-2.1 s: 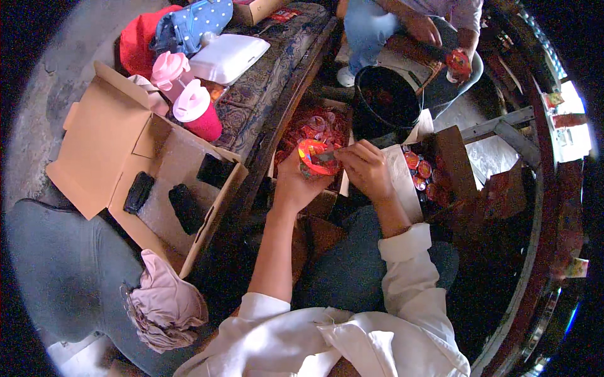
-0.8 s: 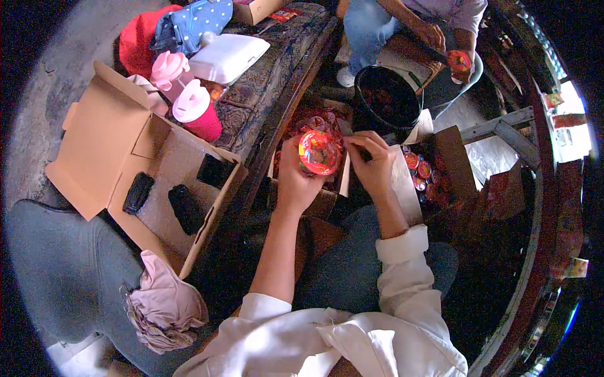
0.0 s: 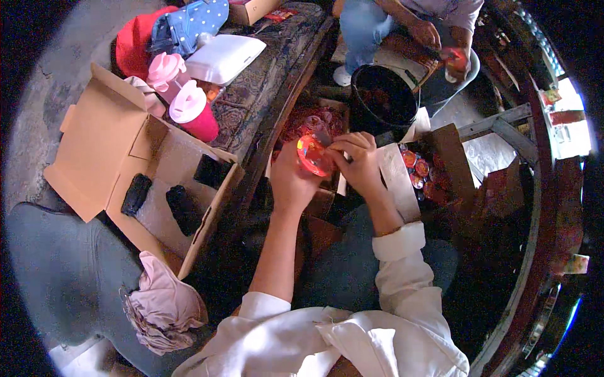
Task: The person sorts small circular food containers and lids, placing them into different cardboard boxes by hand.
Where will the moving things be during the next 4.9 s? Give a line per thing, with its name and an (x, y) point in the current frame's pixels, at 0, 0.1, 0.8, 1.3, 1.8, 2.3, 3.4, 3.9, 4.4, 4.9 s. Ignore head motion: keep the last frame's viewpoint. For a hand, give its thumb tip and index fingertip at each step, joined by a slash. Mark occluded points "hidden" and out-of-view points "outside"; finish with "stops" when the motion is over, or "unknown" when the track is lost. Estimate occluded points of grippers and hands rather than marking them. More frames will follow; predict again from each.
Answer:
small metal cutter blade: (327, 147) (324, 140) (329, 145) (333, 148) hidden hidden (350, 136) (325, 142) (322, 146) (323, 148)
left hand: (327, 166)/(311, 142) (327, 167)/(308, 144) (327, 175)/(318, 152) (328, 170)/(310, 144) (323, 165)/(305, 145) (321, 169)/(310, 146) (325, 158)/(308, 139) (322, 160)/(301, 138) (328, 159)/(308, 139) (330, 159)/(307, 138)
right hand: (332, 153)/(335, 148) (331, 152)/(334, 147) (335, 144)/(337, 141) (336, 155)/(337, 147) (330, 152)/(333, 148) (333, 142)/(334, 140) (349, 135)/(352, 126) (340, 152)/(334, 142) (334, 159)/(333, 150) (342, 155)/(334, 148)

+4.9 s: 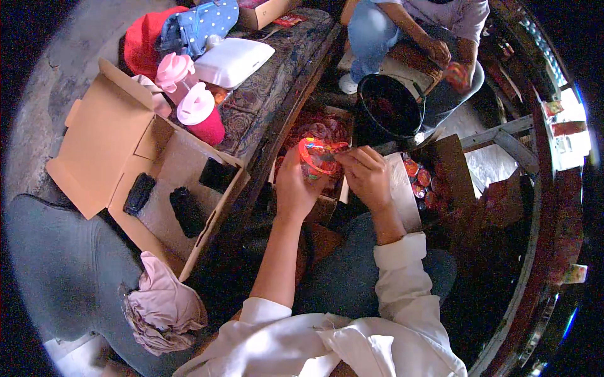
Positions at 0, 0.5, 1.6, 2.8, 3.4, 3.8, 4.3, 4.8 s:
small metal cutter blade: (329, 156) (326, 156) (330, 163) (352, 159) (358, 153) (348, 154) (351, 153) (341, 159)
left hand: (335, 167)/(314, 146) (335, 179)/(325, 153) (335, 183)/(326, 155) (330, 180)/(319, 150) (337, 177)/(322, 146) (335, 174)/(322, 147) (337, 181)/(325, 150) (336, 179)/(323, 152)
right hand: (347, 163)/(339, 157) (342, 168)/(339, 156) (345, 171)/(341, 162) (356, 162)/(353, 155) (356, 155)/(357, 147) (344, 160)/(347, 153) (350, 155)/(351, 148) (338, 169)/(341, 159)

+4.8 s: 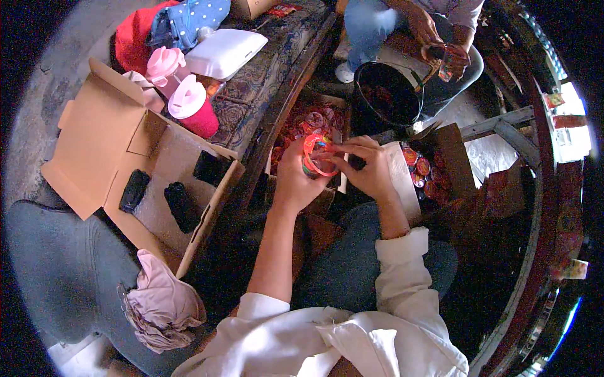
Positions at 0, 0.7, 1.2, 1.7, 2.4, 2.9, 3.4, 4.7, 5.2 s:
small metal cutter blade: (338, 148) hidden hidden hidden hidden hidden hidden (351, 136) (360, 140)
left hand: (333, 169)/(320, 142) (328, 166)/(311, 136) (321, 162)/(305, 138) (328, 172)/(314, 146) (332, 165)/(316, 139) (330, 161)/(311, 138) (333, 158)/(304, 132) (331, 172)/(320, 142) (328, 166)/(309, 132)
right hand: (335, 158)/(338, 149) (336, 151)/(341, 149) (332, 144)/(334, 143) (336, 139)/(337, 134) (340, 133)/(345, 134) (341, 131)/(343, 129) (356, 143)/(359, 136) (338, 161)/(338, 153) (359, 143)/(356, 133)

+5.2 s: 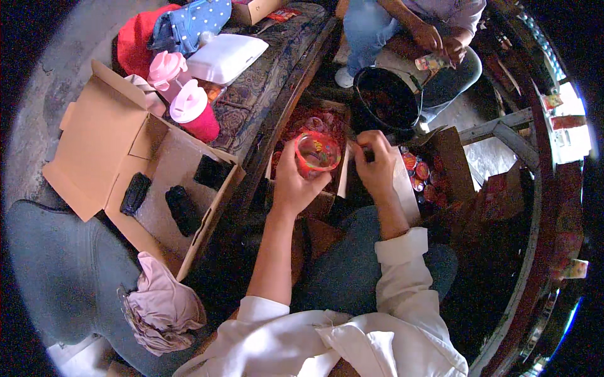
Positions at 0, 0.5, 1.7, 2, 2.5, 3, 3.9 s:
clear plastic cup with red rim: (316, 155) (319, 159) (320, 165) (320, 165) (321, 166) (327, 168) (326, 167)
small metal cutter blade: (359, 144) (339, 148) hidden hidden hidden hidden hidden
left hand: (327, 171)/(308, 137) (328, 176)/(316, 140) (329, 181)/(318, 149) (327, 182)/(317, 151) (327, 185)/(318, 153) (341, 188)/(334, 152) (342, 182)/(330, 144)
right hand: (358, 148)/(355, 138) (336, 155)/(335, 145) (339, 150)/(340, 146) (338, 148)/(337, 144) (340, 147)/(338, 143) (344, 141)/(346, 134) (340, 142)/(345, 134)

